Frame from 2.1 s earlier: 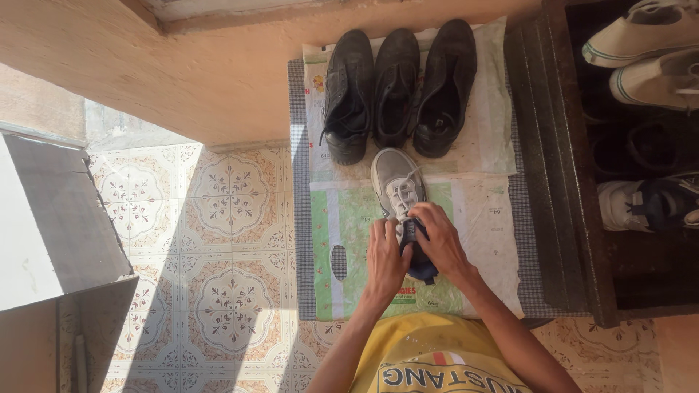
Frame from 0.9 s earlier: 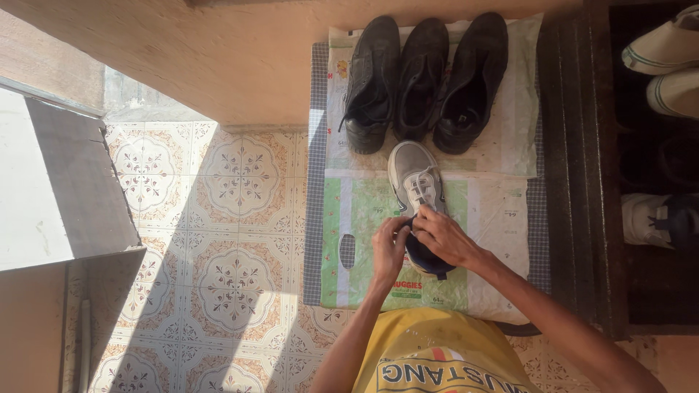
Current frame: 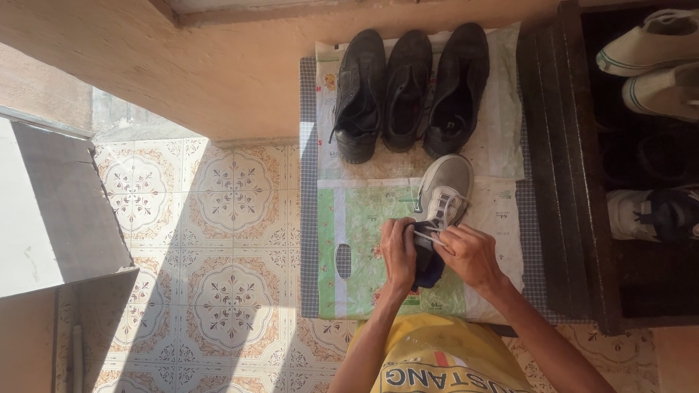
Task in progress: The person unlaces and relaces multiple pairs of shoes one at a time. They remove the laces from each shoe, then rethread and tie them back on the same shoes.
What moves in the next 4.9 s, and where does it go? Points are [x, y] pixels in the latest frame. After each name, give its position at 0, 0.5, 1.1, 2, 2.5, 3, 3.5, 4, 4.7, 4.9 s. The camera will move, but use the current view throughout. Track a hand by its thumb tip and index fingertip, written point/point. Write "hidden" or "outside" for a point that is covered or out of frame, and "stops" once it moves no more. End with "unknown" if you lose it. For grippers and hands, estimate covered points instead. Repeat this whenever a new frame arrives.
grey and navy sneaker with white laces: [439, 216] [440, 220] [433, 204] [436, 205] [438, 206] [427, 209] [438, 207] stops
left hand: [408, 227]/[409, 222] [422, 244]/[430, 222] [443, 222]/[430, 224] [449, 233]/[458, 204] [454, 230]/[461, 207] [436, 221]/[444, 229] [379, 230]/[383, 253] [445, 217]/[449, 201] [453, 230]/[448, 232] [413, 243]/[407, 266]
right hand: [432, 240]/[447, 247] [443, 250]/[458, 222] [455, 241]/[470, 219] [467, 220]/[463, 213] [470, 216]/[461, 214] [465, 215]/[459, 217] [479, 211]/[476, 213] [466, 216]/[464, 213] [457, 217]/[458, 206] [465, 209]/[476, 193]

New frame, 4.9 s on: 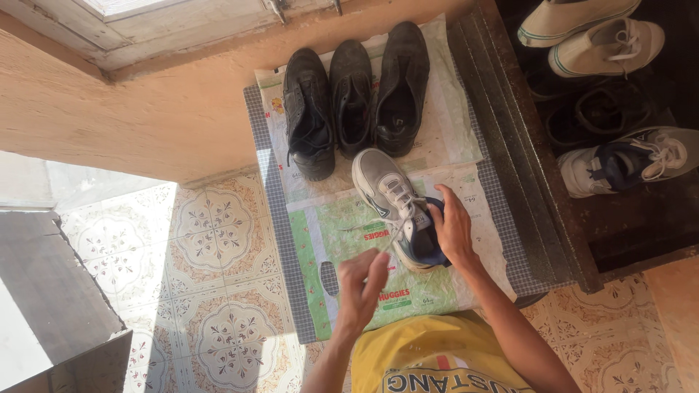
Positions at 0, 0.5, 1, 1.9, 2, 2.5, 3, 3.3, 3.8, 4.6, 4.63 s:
grey and navy sneaker with white laces: [400, 207] [396, 208] [392, 213] [378, 214] [386, 213] [394, 210] [400, 207] [397, 208] [393, 210] [399, 209] [400, 210]
left hand: [382, 253]/[383, 276] [403, 207]/[398, 205] [396, 210]/[392, 210] [368, 235]/[365, 235] [369, 236]/[365, 237] [379, 238]/[376, 240] [397, 237]/[391, 234] [396, 235]/[391, 232] [397, 216]/[393, 214] [416, 225]/[412, 208] [414, 226]/[410, 213]
right hand: [430, 202]/[436, 185] [417, 223]/[418, 195] [417, 226]/[408, 199] [387, 203]/[387, 210] [387, 206]/[389, 214] [419, 174]/[420, 179] [453, 144]/[448, 160] [438, 181]/[446, 173] [417, 160]/[418, 178] [424, 206]/[429, 175] [426, 205]/[432, 174]

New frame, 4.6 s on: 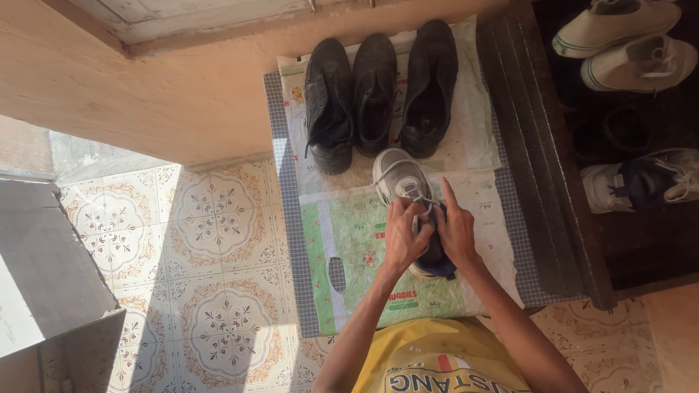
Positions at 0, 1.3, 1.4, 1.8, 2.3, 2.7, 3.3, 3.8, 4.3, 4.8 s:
left hand: [427, 228]/[424, 214] [406, 198]/[400, 200] [402, 205]/[401, 201] [402, 207]/[400, 212] [359, 217]/[362, 236] [330, 207]/[322, 193] [414, 221]/[408, 223] [319, 276]/[321, 289] [410, 193]/[404, 191] [398, 189]/[393, 189]
right hand: [438, 207]/[447, 177] [421, 210]/[416, 196] [422, 210]/[418, 196] [420, 213]/[412, 196] [431, 212]/[417, 195] [421, 204]/[421, 196] [434, 198]/[429, 189] [440, 195]/[435, 182] [427, 204]/[423, 186] [416, 206]/[413, 188]

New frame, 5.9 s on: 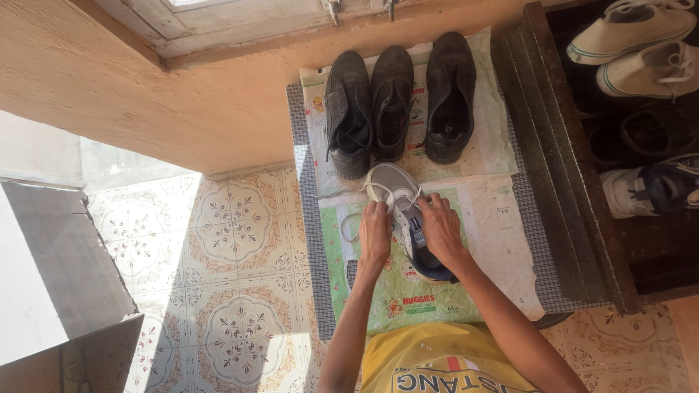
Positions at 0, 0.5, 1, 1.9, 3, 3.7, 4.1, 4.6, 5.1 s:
grey and navy sneaker with white laces: [406, 221] [411, 224] [407, 218] [380, 225] [596, 180] [661, 228] stops
grey and navy sneaker with white laces: [657, 188] [657, 188] [657, 188] [657, 188] [684, 236] [483, 201] [476, 207] stops
left hand: [390, 212]/[387, 209] [398, 227]/[400, 217] [428, 280]/[438, 261] [418, 252]/[391, 223] [631, 236]/[642, 218] [485, 247]/[479, 232] [468, 228]/[464, 218] [409, 181]/[420, 183] [367, 158]/[386, 158]
right hand: [427, 216]/[420, 199] [421, 223]/[422, 192] [444, 252]/[437, 243] [434, 243]/[432, 216] [667, 266]/[698, 259] [499, 243]/[509, 208] [483, 242]/[494, 209] [492, 243]/[491, 212] [482, 242]/[487, 213]

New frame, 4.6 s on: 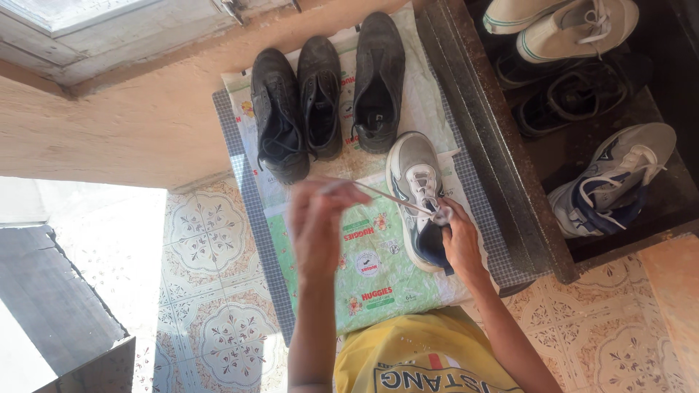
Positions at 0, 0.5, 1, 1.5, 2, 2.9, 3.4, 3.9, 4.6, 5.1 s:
grey and navy sneaker with white laces: [422, 201] [420, 203] [421, 198] [431, 202] [417, 197] [424, 204] [423, 214] [376, 232] [356, 227] [381, 228]
left hand: [322, 202]/[335, 201] [267, 190]/[288, 186] [432, 232]/[427, 216] [378, 208]/[368, 207] [404, 219]/[395, 204] [410, 213]/[408, 201] [408, 231]/[402, 231] [361, 239]/[358, 245] [360, 238]/[355, 245] [400, 258]/[396, 241]
right hand: [446, 227]/[440, 197] [433, 230]/[433, 201] [437, 222]/[433, 220] [477, 193]/[503, 168] [436, 225]/[435, 201] [428, 234]/[425, 227] [427, 237]/[433, 231] [407, 222]/[404, 217] [421, 201]/[419, 202] [415, 207]/[420, 200]

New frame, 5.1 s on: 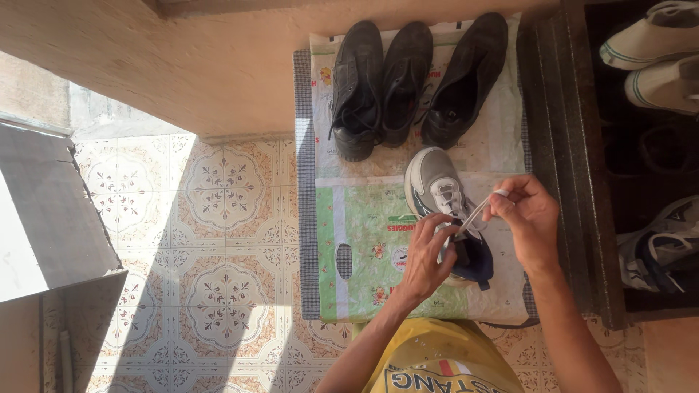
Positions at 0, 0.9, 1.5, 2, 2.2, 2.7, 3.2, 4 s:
grey and navy sneaker with white laces: [448, 214] [432, 203] [427, 197] [432, 200] [431, 202] [428, 204] [425, 205] [431, 203]
left hand: [454, 249]/[457, 231] [407, 204]/[410, 203] [428, 238]/[418, 217] [425, 237]/[411, 206] [401, 232]/[371, 201] [432, 231]/[441, 215] [442, 231]/[452, 215] [448, 229]/[442, 219]
right hand: [494, 202]/[501, 197] [417, 248]/[427, 249] [432, 227]/[435, 216] [448, 205]/[444, 199] [438, 224]/[438, 198] [454, 221]/[448, 214] [457, 220]/[449, 208] [457, 225]/[460, 217]

